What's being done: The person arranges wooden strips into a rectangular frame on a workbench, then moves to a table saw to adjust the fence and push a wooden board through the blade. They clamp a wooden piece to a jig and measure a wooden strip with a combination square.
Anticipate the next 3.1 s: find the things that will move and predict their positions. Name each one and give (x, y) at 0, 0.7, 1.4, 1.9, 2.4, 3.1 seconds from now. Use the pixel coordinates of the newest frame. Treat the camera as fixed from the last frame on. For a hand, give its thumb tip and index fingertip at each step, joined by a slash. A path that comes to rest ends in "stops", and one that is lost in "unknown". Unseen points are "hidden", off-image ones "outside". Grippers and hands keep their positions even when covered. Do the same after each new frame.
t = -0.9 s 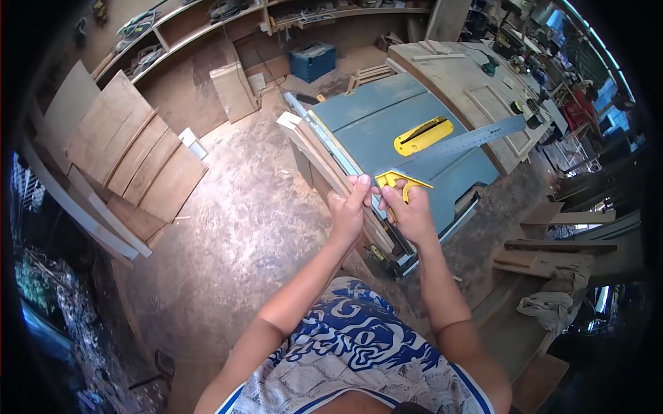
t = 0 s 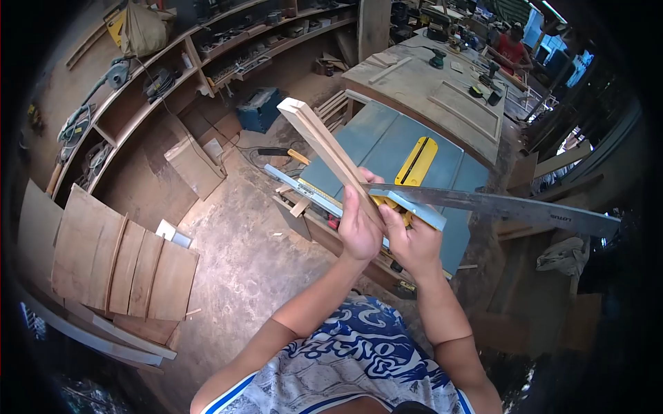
wooden strips with mitred ends: (350, 176) (353, 183) (355, 183) (348, 189) (335, 189) (305, 194)
yellow combination square: (445, 205) (414, 179) (412, 188) (397, 179) (380, 171) (332, 129)
left hand: (337, 186)/(366, 174) (337, 177)/(359, 156) (341, 182)/(366, 162) (335, 182)/(359, 168) (319, 179)/(342, 165) (292, 201)/(312, 169)
right hand: (384, 208)/(388, 193) (376, 194)/(376, 198) (372, 202)/(375, 198) (360, 196)/(363, 184) (345, 194)/(346, 185) (286, 155)/(291, 152)

